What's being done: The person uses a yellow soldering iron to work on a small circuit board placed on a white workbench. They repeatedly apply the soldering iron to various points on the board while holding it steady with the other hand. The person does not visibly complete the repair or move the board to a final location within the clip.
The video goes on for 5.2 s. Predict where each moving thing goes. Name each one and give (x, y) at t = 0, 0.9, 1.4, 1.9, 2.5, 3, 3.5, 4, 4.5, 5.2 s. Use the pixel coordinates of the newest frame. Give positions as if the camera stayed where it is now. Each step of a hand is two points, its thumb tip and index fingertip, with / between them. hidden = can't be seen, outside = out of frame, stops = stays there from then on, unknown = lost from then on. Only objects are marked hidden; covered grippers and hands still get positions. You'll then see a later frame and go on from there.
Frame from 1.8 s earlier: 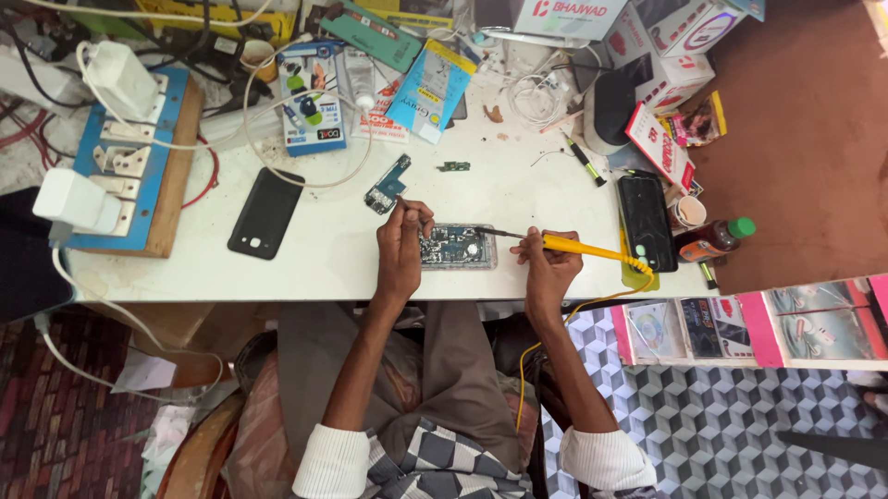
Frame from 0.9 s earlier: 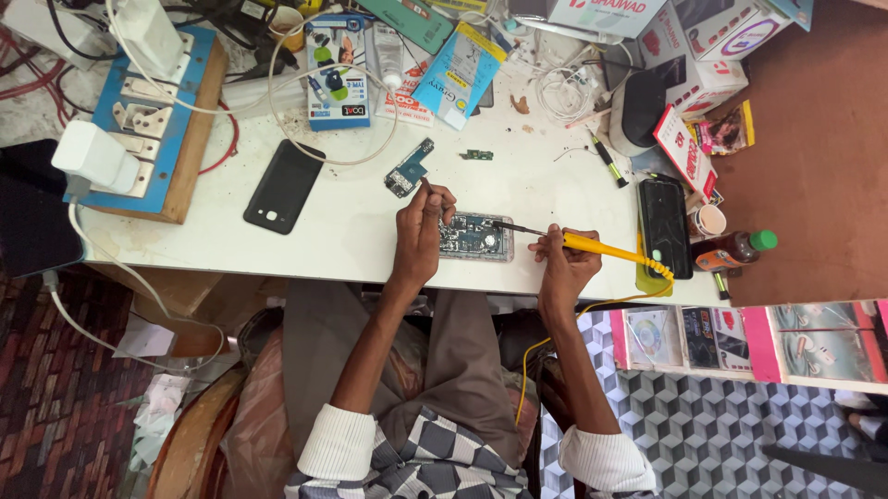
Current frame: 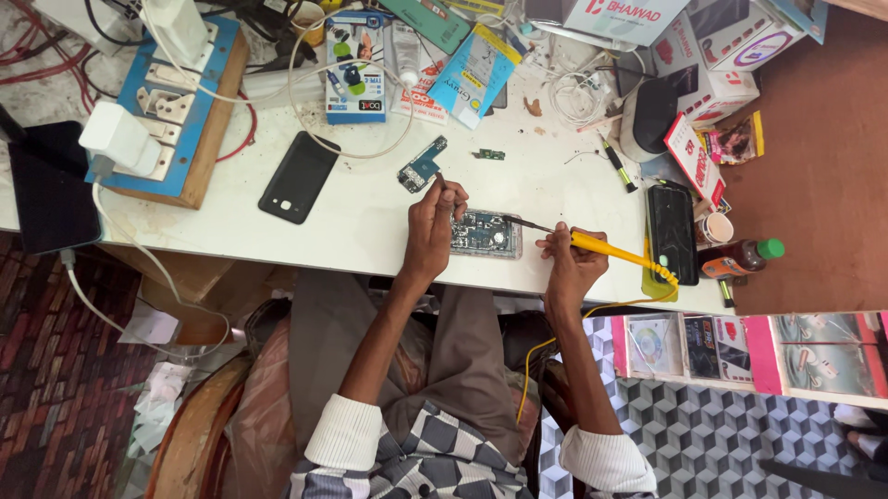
thin metal tweezers: (447, 189) (445, 187) (447, 187) (446, 186) (449, 187) (448, 189) (465, 190) (459, 193) (468, 192) (460, 187)
left hand: (449, 189)/(466, 200) (448, 189)/(465, 198) (449, 189)/(466, 199) (449, 188)/(466, 198) (452, 189)/(468, 199) (451, 192)/(466, 200) (469, 185)/(482, 187) (462, 188)/(475, 192) (474, 189)/(479, 192) (464, 181)/(477, 185)

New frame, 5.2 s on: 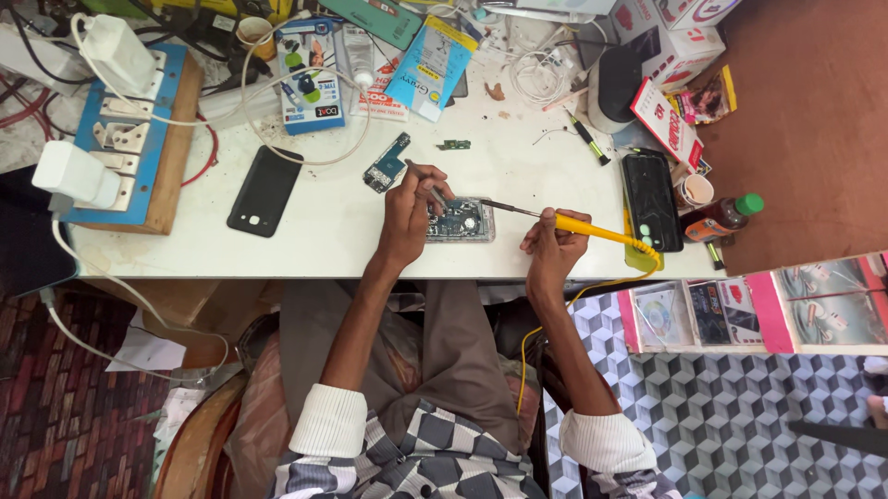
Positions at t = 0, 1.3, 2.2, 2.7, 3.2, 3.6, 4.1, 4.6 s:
left hand: (428, 175)/(444, 178) (428, 185)/(446, 179) (434, 188)/(448, 165) stops

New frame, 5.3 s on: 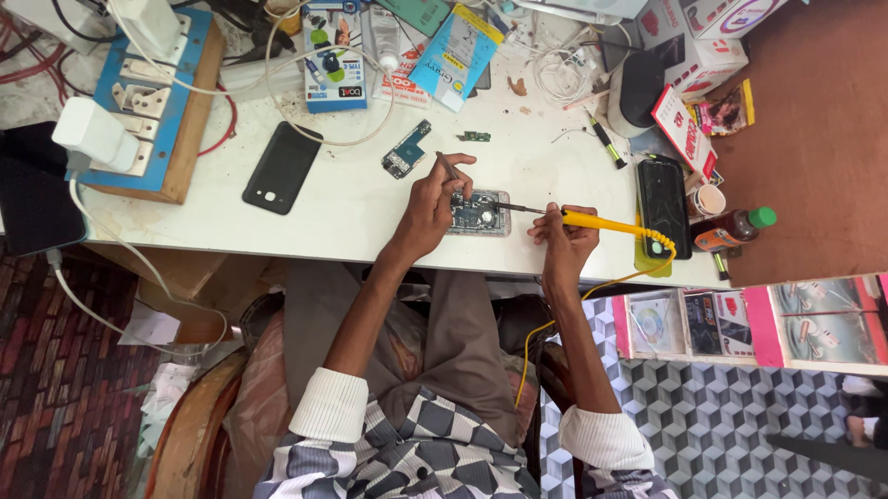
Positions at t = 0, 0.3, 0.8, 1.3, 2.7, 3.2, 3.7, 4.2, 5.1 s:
left hand: (454, 174)/(471, 157) (455, 177)/(472, 164) (463, 176)/(475, 167) (467, 174)/(469, 175) (466, 177)/(473, 182) (465, 178)/(472, 183) (463, 178)/(468, 185) stops
right hand: (552, 204)/(563, 208) (549, 205)/(560, 210) (572, 205)/(572, 209) (570, 205)/(571, 209) (554, 208)/(562, 215) (550, 210)/(562, 215) stops

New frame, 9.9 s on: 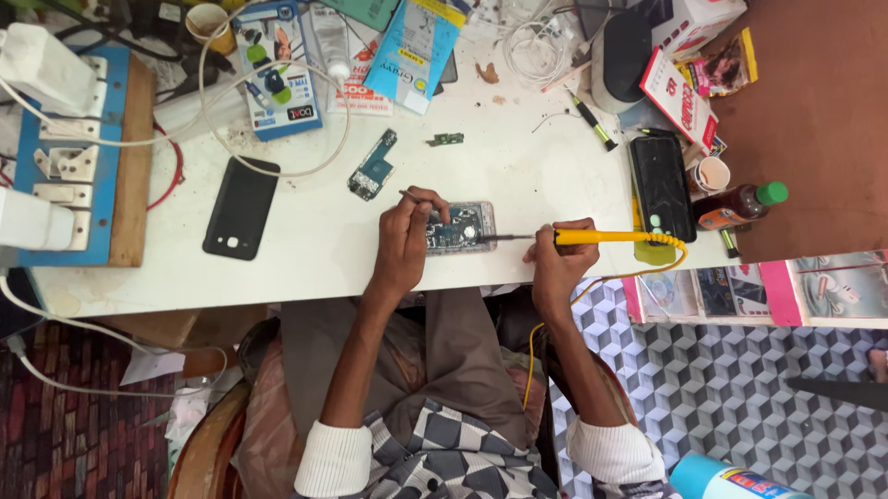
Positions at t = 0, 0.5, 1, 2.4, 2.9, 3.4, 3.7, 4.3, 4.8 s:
right hand: (544, 226)/(560, 229) (545, 224)/(562, 229) (544, 221)/(559, 226) (544, 224)/(559, 231) (543, 223)/(557, 231) (542, 225)/(556, 230) (537, 222)/(548, 228) (526, 218)/(541, 219) (529, 218)/(547, 219)

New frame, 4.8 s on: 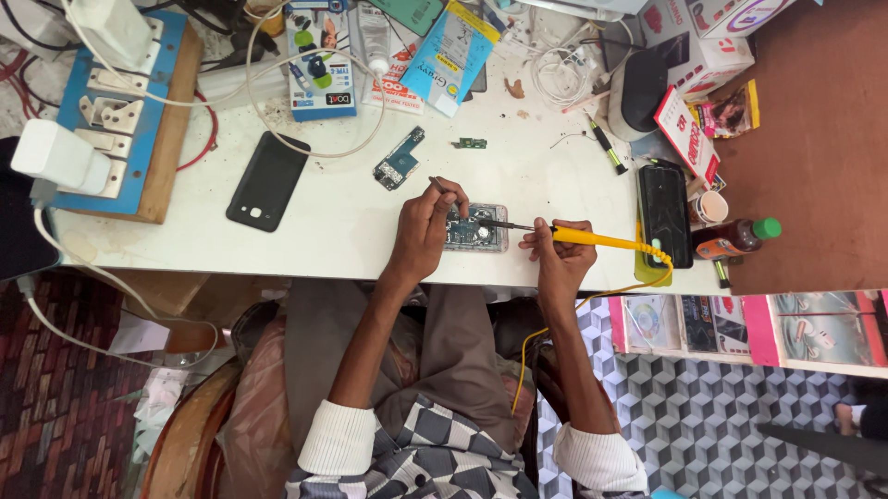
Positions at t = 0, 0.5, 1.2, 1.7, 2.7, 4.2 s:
right hand: (540, 220)/(556, 223) (538, 218)/(553, 220) (568, 223)/(569, 224) (554, 225)/(556, 229) (541, 224)/(550, 227) (567, 218)/(568, 225)

